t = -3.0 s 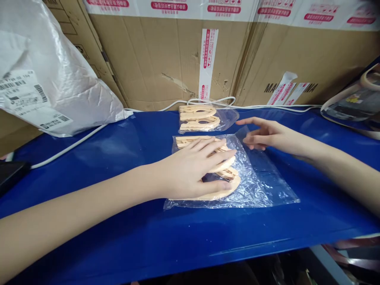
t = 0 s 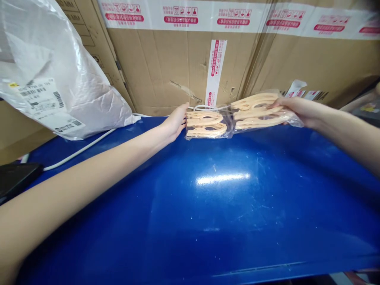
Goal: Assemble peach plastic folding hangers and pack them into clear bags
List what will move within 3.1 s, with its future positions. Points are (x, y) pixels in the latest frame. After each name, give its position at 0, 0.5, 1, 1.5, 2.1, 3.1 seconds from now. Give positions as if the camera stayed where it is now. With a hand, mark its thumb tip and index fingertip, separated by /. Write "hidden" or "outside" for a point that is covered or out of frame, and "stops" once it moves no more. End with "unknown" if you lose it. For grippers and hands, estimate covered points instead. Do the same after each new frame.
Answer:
clear plastic hanger bag: hidden (215, 115) (206, 116) (215, 116) stops
bunch of peach folding hangers: hidden (214, 115) (206, 116) stops
left hand: (189, 101)/(194, 108) (192, 106)/(200, 110) (198, 109)/(192, 102) (211, 167)/(208, 147) unknown

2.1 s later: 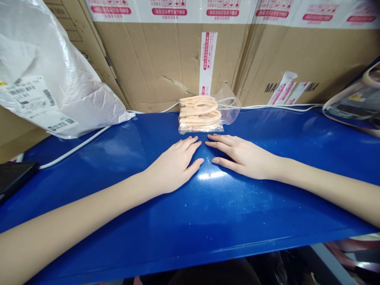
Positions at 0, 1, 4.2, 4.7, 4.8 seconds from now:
clear plastic hanger bag: (205, 108) (205, 108) (269, 116) (269, 121) (269, 121)
clear plastic hanger bag: (201, 126) (201, 126) hidden (204, 117) (203, 115)
bunch of peach folding hangers: (199, 125) (199, 125) hidden (198, 117) (198, 114)

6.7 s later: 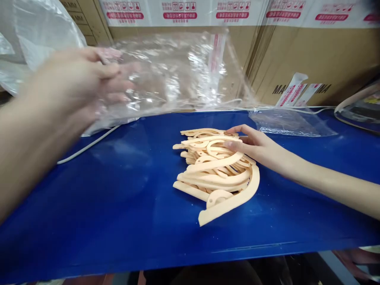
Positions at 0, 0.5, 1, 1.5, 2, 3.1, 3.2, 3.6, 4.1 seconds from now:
clear plastic hanger bag: (172, 75) (258, 95) (284, 118) (279, 113) stops
peach folding hanger: (203, 131) (203, 131) (201, 129) (220, 92) (229, 72) (202, 72) (202, 81) (187, 100) (208, 84)
left hand: (118, 73)/(125, 65) (213, 89)/(220, 85) (192, 132)/(192, 126) (206, 82)/(206, 81) (200, 58)/(198, 73) (204, 93)/(203, 86) (208, 99)/(214, 88) (201, 108)/(198, 103) (207, 78)/(206, 83)
right hand: (222, 144)/(224, 137) (281, 94)/(274, 85) (283, 113)/(309, 93) (211, 84)/(208, 78) (219, 72)/(214, 71) (222, 82)/(220, 79) (218, 86)/(217, 87) (222, 97)/(221, 107) (209, 77)/(209, 92)

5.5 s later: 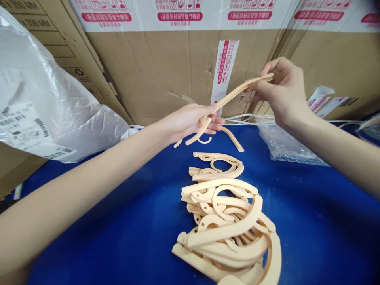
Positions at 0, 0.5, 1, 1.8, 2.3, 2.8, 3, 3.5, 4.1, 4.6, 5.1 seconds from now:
peach folding hanger: (229, 98) (215, 115) (239, 110) (235, 138) stops
peach folding hanger: (221, 162) (221, 162) (221, 162) (224, 161) (251, 142) (264, 119) (283, 120) (246, 109) (211, 115) (212, 115) (205, 119)
small peach hanger clip: hidden hidden hidden hidden hidden (205, 119) (187, 129) (186, 144) stops
left hand: (216, 102)/(223, 117) (215, 110)/(216, 123) (182, 121)/(181, 128) (208, 160)/(203, 158) (221, 114)/(225, 123) (217, 88)/(214, 103) (197, 109)/(193, 118) (203, 104)/(206, 123) (220, 121)/(228, 117) (218, 125)/(226, 119) (216, 128)/(218, 124)
right hand: (249, 85)/(263, 77) (228, 119)/(221, 117) (234, 103)/(237, 106) (246, 144)/(241, 150) (227, 113)/(225, 116) (235, 101)/(230, 101) (237, 91)/(235, 103) (256, 65)/(248, 63) (230, 113)/(231, 104) (226, 110)/(233, 110) (224, 112)/(224, 124)

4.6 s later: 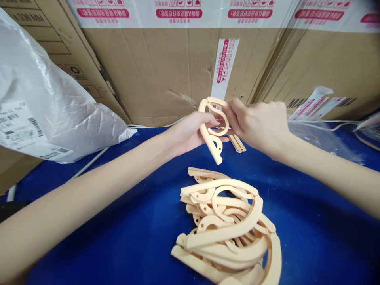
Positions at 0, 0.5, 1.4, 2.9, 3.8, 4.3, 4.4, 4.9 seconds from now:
peach folding hanger: (211, 115) (204, 119) (214, 141) (232, 100) (233, 97) (215, 110) (215, 111) (248, 108)
peach hanger hook: hidden hidden hidden (214, 127) (200, 139) stops
small peach hanger clip: hidden hidden hidden hidden hidden (210, 130) (204, 132) (186, 138)
left hand: (218, 125)/(226, 119) (216, 128)/(218, 124) (208, 145)/(213, 143) (216, 103)/(208, 122) (212, 109)/(214, 120) (213, 106)/(211, 119) (210, 108)/(207, 121) (189, 121)/(186, 129)
right hand: (226, 109)/(233, 110) (224, 112)/(223, 123) (236, 128)/(240, 132) (237, 105)/(233, 106) (247, 94)/(253, 91) (221, 118)/(219, 119) (217, 119)/(220, 127) (244, 102)/(249, 106)

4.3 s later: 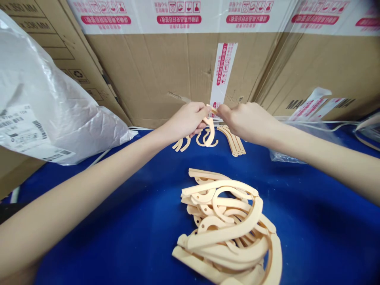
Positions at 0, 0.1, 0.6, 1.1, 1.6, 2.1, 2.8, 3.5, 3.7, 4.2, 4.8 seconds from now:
peach folding hanger: (215, 112) (214, 113) (247, 110) (243, 138) (240, 138) (245, 143) stops
peach folding hanger: (246, 198) (246, 198) (246, 198) (246, 198) (246, 198) (240, 196) (271, 155) (228, 112) (209, 102) (209, 129) (189, 146)
small peach hanger clip: (210, 131) (204, 133) (187, 139) (187, 141) (187, 139) (187, 137) (187, 137) (187, 137) hidden hidden hidden
small peach hanger clip: hidden hidden hidden hidden hidden hidden (213, 137) (189, 146) (189, 146) hidden hidden
left hand: (213, 107)/(211, 121) (210, 109)/(207, 122) (189, 123)/(186, 130) (190, 126)/(188, 125) (213, 145)/(213, 150) (194, 184)/(191, 179) (219, 107)/(214, 122) (211, 103)/(218, 125) (217, 117)/(220, 117) (218, 123)/(225, 125) (203, 108)/(198, 128)
right hand: (220, 119)/(218, 121) (217, 120)/(220, 128) (243, 104)/(248, 107) (245, 140)/(242, 142) (240, 141)/(231, 139) (230, 147)/(224, 143) (240, 118)/(231, 117) (264, 71)/(268, 65) (249, 95)/(261, 85) (228, 123)/(229, 120) (244, 116)/(249, 126)

